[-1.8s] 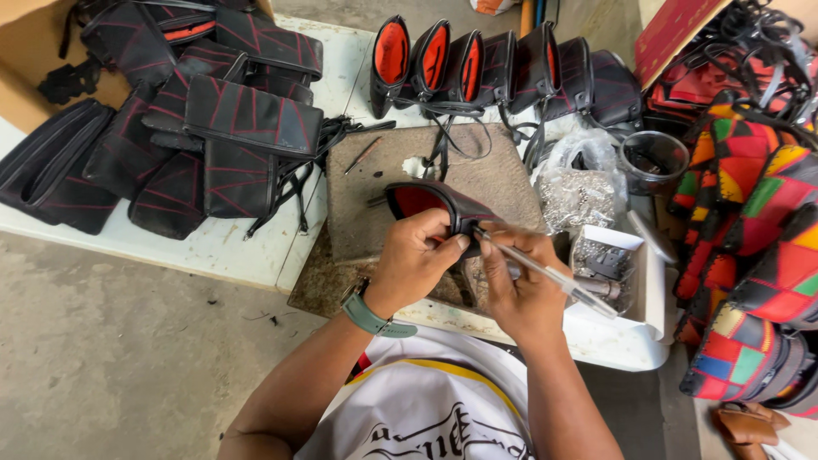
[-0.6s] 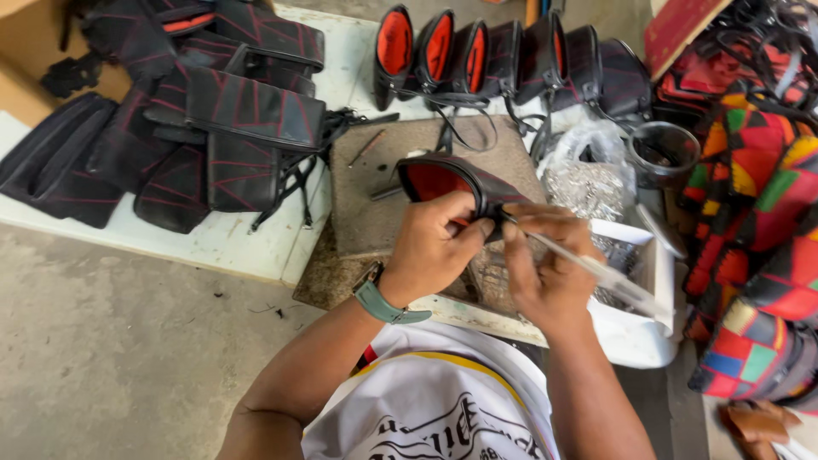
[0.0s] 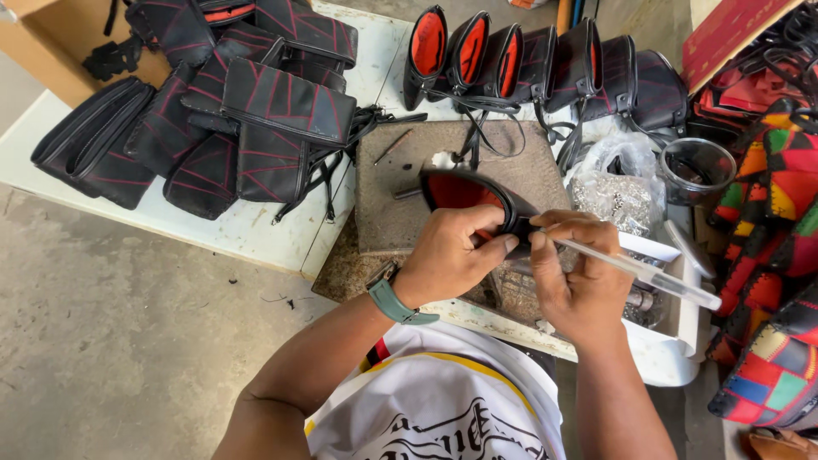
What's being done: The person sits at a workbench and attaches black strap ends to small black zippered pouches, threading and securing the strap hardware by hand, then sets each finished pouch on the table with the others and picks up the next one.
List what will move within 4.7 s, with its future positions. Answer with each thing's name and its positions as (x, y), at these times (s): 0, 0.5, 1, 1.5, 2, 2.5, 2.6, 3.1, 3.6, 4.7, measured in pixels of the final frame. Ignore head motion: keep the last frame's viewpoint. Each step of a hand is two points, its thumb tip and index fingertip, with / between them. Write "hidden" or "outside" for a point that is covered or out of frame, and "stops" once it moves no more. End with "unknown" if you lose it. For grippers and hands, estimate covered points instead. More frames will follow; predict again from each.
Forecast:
black zippered pouch with red stitching: (476, 198) (505, 195) (498, 194) (492, 187) (484, 191) (487, 197) (496, 203) (499, 215) (492, 211) (403, 362)
clear ballpoint pen: (622, 264) (607, 297) (592, 301) (585, 303) (633, 274) (617, 276) (707, 261) (604, 195) (640, 228) (588, 220)
left hand: (514, 237)/(508, 231) (516, 212)/(510, 210) (517, 214)/(508, 212) (515, 215)/(507, 209) (512, 227)/(510, 222) (518, 239)/(514, 236) (513, 238)/(512, 233) (521, 244)/(516, 238) (479, 205)/(470, 224) (379, 234)/(387, 226)
right hand: (532, 230)/(557, 230) (525, 254)/(546, 257) (519, 251)/(536, 251) (516, 246)/(538, 246) (549, 241)/(573, 238) (549, 238)/(563, 237) (574, 237)/(586, 227) (560, 240)/(569, 232) (637, 268)/(658, 258) (431, 422)/(440, 358)

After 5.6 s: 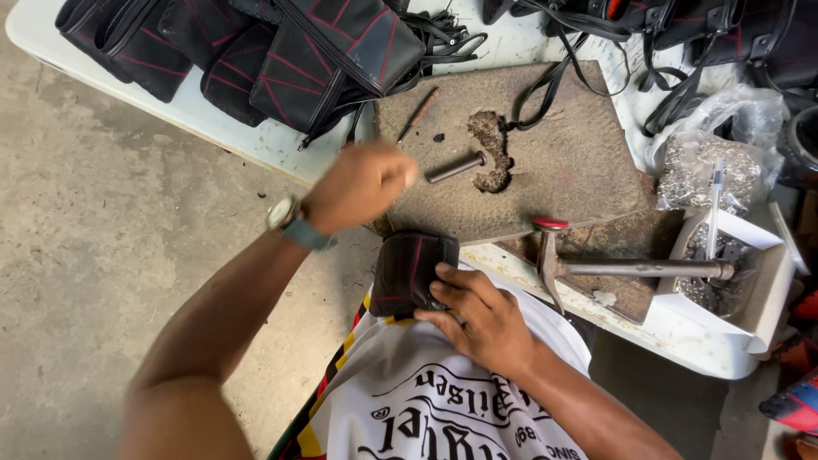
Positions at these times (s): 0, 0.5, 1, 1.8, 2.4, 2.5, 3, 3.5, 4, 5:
black zippered pouch with red stitching: (413, 272) (411, 263) (418, 253) (415, 253) (419, 253) (421, 253) (428, 262) (410, 274) stops
metal hammer with red face: (620, 267) (620, 267) (620, 267) (620, 267) (620, 267) (620, 267) (635, 262) (668, 177) (500, 235) (602, 213)
thin metal hole punch: (417, 115) (414, 75) (424, 140) (401, 189) (416, 184) (420, 185) (422, 219) (403, 239) (402, 234) (399, 224)
left hand: (406, 179)/(406, 176) (418, 99)/(407, 91) (437, 158)/(427, 147) (418, 209)/(413, 204) (434, 213)/(427, 200) (436, 214)/(429, 202) (435, 235)/(429, 229) (416, 249)/(410, 245) (415, 250)/(417, 240) (413, 234)/(398, 228)
right hand: (421, 321)/(437, 288) (422, 314)/(431, 272) (425, 305)/(435, 261) (421, 295)/(429, 251) (428, 287)/(440, 247) (432, 289)/(446, 248) (632, 271)/(635, 238) (600, 227)/(619, 218) (555, 246)/(555, 225) (394, 314)/(400, 275)

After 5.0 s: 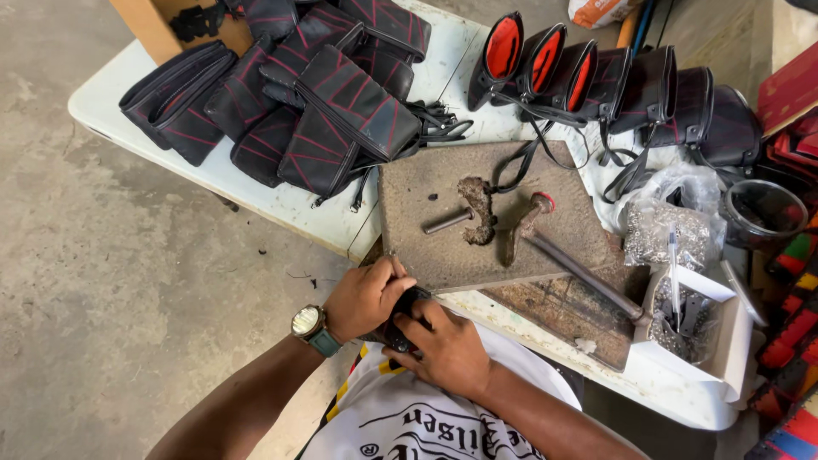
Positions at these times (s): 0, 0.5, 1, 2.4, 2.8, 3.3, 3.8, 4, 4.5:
black zippered pouch with red stitching: (403, 319) (401, 319) (397, 303) (407, 297) (419, 301) (411, 311) (423, 318) stops
metal hammer with red face: (569, 264) (569, 264) (569, 264) (569, 264) (569, 264) (569, 264) (576, 226) (560, 217) (491, 274)
thin metal hole punch: (397, 270) (412, 200) (418, 204) (408, 227) (401, 259) (405, 276) (411, 289) stops
left hand: (409, 280)/(396, 276) (426, 214)/(409, 213) (429, 222)/(417, 220) (422, 237)/(414, 232) (422, 278)/(414, 274) (421, 291)/(414, 285) (424, 301)/(417, 296) (419, 304)/(414, 300) (422, 303)/(418, 294)
right hand: (390, 356)/(397, 318) (420, 351)/(432, 333) (406, 338)/(401, 311) (420, 329)/(407, 303) (419, 334)/(408, 305) (427, 334)/(432, 311) (577, 248)/(582, 239) (547, 249)/(571, 235) (533, 267)/(534, 246)

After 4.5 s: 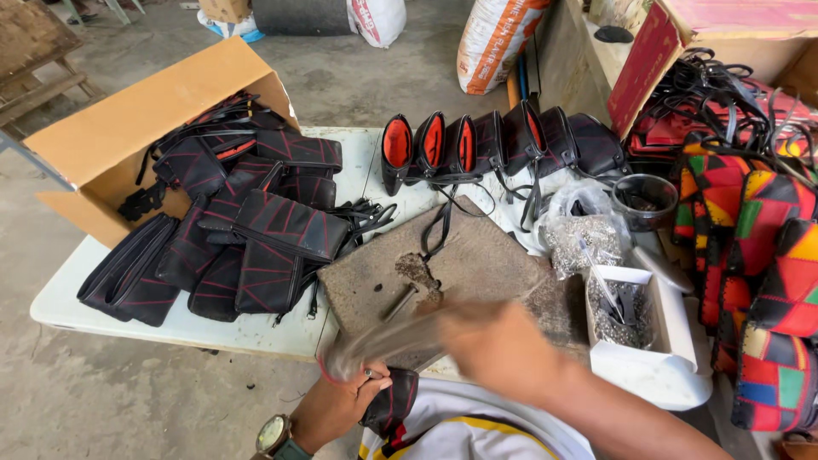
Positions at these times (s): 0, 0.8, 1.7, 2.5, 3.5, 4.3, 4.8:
black zippered pouch with red stitching: (390, 399) (386, 398) (460, 337) (459, 291) (454, 274) (455, 242) (456, 240)
metal hammer with red face: (409, 335) (523, 278) stops
thin metal hole punch: (371, 373) (360, 358) (421, 248) (421, 248) hidden hidden hidden
left hand: (386, 382)/(382, 373) (379, 367)/(375, 367) (434, 291)/(447, 272) (460, 293)/(438, 271) (452, 279)/(438, 248) (459, 239)/(439, 214) (461, 231)/(442, 214)
right hand: (447, 316)/(438, 299) (408, 427)/(381, 384) (474, 363)/(490, 332) (597, 243)/(600, 240) (595, 239)/(595, 235) (474, 242)/(479, 223) (492, 248)/(503, 232)

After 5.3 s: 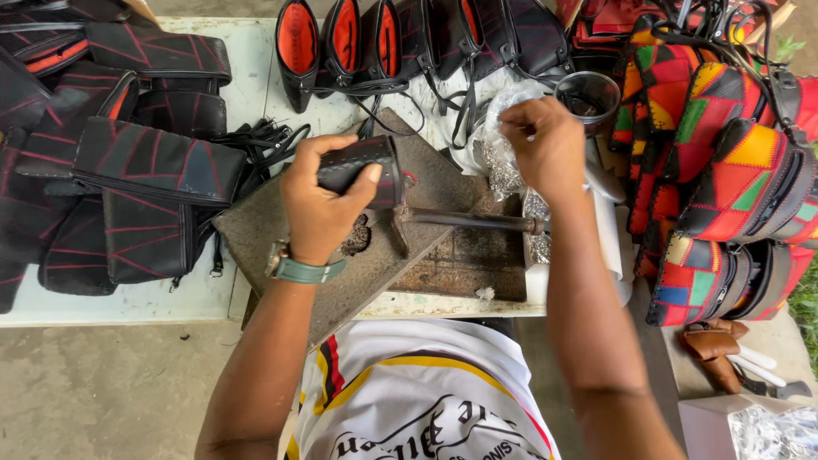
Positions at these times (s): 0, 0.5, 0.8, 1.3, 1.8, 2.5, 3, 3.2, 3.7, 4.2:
black zippered pouch with red stitching: (364, 170) (354, 178) (346, 181) (346, 177) (345, 191) (354, 209) (348, 210) (353, 211) (358, 197) (342, 167)
left hand: (374, 165)/(348, 138) (358, 167)/(335, 139) (350, 170)/(333, 144) (347, 172)/(329, 146) (350, 188)/(331, 155) (355, 212)/(342, 182) (348, 212)/(337, 183) (351, 215)/(339, 188) (358, 220)/(346, 197) (183, 168)/(164, 155)
right hand: (502, 123)/(505, 120) (535, 158)/(534, 151) (534, 157)/(526, 152) (536, 153)/(542, 150) (417, 178)/(416, 167) (385, 197)/(401, 188) (386, 198)/(403, 190) (383, 197)/(401, 192) (390, 203)/(411, 188) (385, 198)/(389, 177)

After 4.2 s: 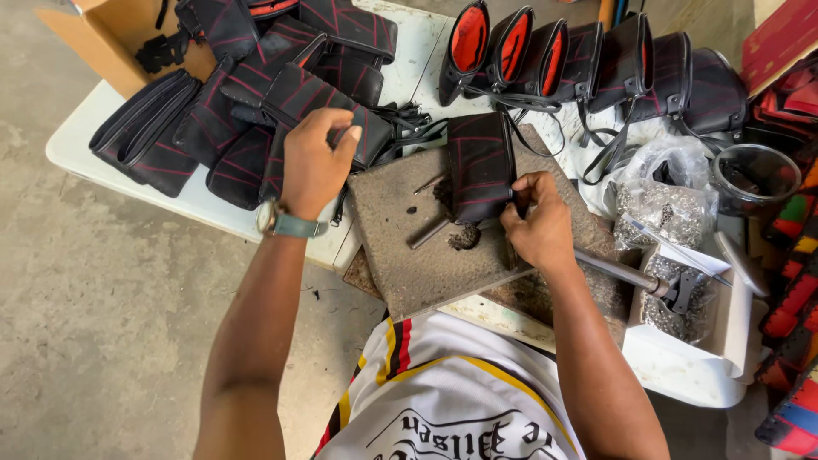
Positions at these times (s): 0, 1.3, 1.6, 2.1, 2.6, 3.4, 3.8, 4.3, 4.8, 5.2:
black wrist strap with metal ring: hidden (478, 73) (502, 213) (526, 273) (504, 300) (514, 288) (510, 267) stops
left hand: (360, 125)/(350, 110) (460, 47)/(466, 53) (417, 206)/(427, 187) (460, 300)/(473, 284) (489, 328)/(487, 272) (529, 291)/(528, 292) (525, 252)/(536, 251) (535, 237)/(543, 234) (530, 239)/(533, 234) (528, 240)/(531, 235)
right hand: (510, 208)/(522, 190) (491, 174)/(518, 150) (557, 259)/(556, 237) (596, 250)/(591, 261) (534, 298)/(524, 281) (680, 157)/(679, 146) (646, 185)/(674, 175) (655, 177)/(667, 175) (643, 189)/(682, 177) (643, 196)/(677, 182)

